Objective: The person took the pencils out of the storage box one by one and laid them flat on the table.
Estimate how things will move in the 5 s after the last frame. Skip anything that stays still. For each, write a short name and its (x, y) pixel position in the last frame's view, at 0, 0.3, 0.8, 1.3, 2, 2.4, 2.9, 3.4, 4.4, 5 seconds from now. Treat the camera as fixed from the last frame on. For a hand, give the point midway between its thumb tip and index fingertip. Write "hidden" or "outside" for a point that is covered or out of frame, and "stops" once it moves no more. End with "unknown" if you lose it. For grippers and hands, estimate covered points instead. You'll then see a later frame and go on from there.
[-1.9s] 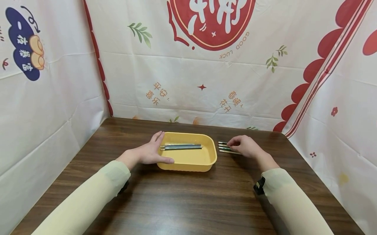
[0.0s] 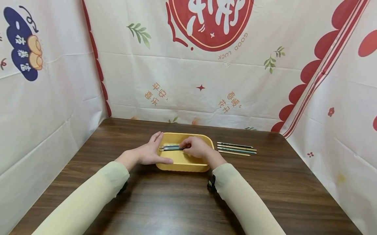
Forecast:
black patterned pencil: (180, 149) (181, 150) (181, 151) (181, 150) (181, 146) (187, 142) (209, 139) (233, 144) (239, 157) (240, 157)
right hand: (188, 150) (188, 151) (188, 152) (188, 151) (186, 147) (191, 142) (213, 140) (237, 145) (241, 157) (240, 157)

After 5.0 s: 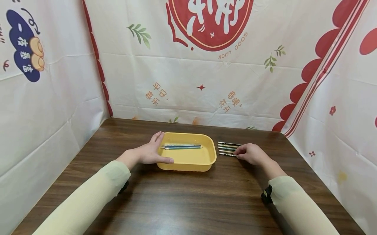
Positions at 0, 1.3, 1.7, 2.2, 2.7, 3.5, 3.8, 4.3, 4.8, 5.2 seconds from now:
right hand: (241, 156) (212, 140) (195, 140) (186, 142) (186, 148) (187, 152) (187, 152) (187, 152) (185, 150) (184, 147)

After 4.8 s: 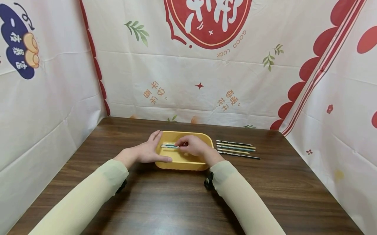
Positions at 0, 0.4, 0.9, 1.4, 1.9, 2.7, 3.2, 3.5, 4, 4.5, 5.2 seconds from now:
light blue pencil: (181, 147) (181, 144) (191, 139) (212, 143) (241, 148) (239, 159) stops
right hand: (183, 149) (183, 146) (193, 140) (216, 144) (241, 148) (239, 159) (236, 158) (236, 158) (237, 157) (235, 151) (210, 139)

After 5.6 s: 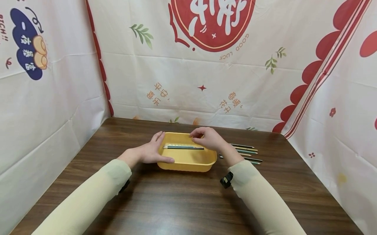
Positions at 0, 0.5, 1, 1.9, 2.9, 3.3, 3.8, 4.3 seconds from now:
dark blue pencil: (184, 148) (184, 148) (184, 148) (185, 151) (185, 151) (184, 147) (190, 141) (213, 145)
right hand: (197, 139) (187, 142) (187, 148) (189, 151) (189, 151) (186, 147) (195, 141) (218, 145)

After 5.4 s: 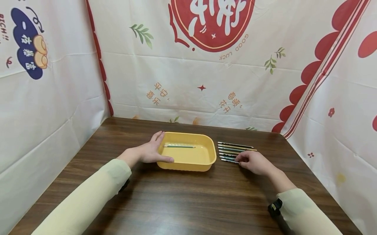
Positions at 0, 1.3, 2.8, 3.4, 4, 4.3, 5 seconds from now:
right hand: (243, 163) (243, 163) (197, 144) (188, 146) (189, 151) stops

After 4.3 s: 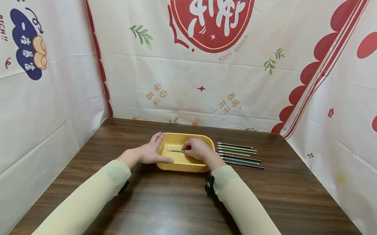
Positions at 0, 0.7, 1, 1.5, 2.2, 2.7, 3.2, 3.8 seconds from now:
short green pencil: (183, 151) (184, 152) (184, 151) (183, 146) (191, 145) (203, 150) (226, 154) (239, 166)
right hand: (190, 152) (191, 152) (188, 151) (186, 147) (197, 145) (209, 150) (233, 154) (243, 166)

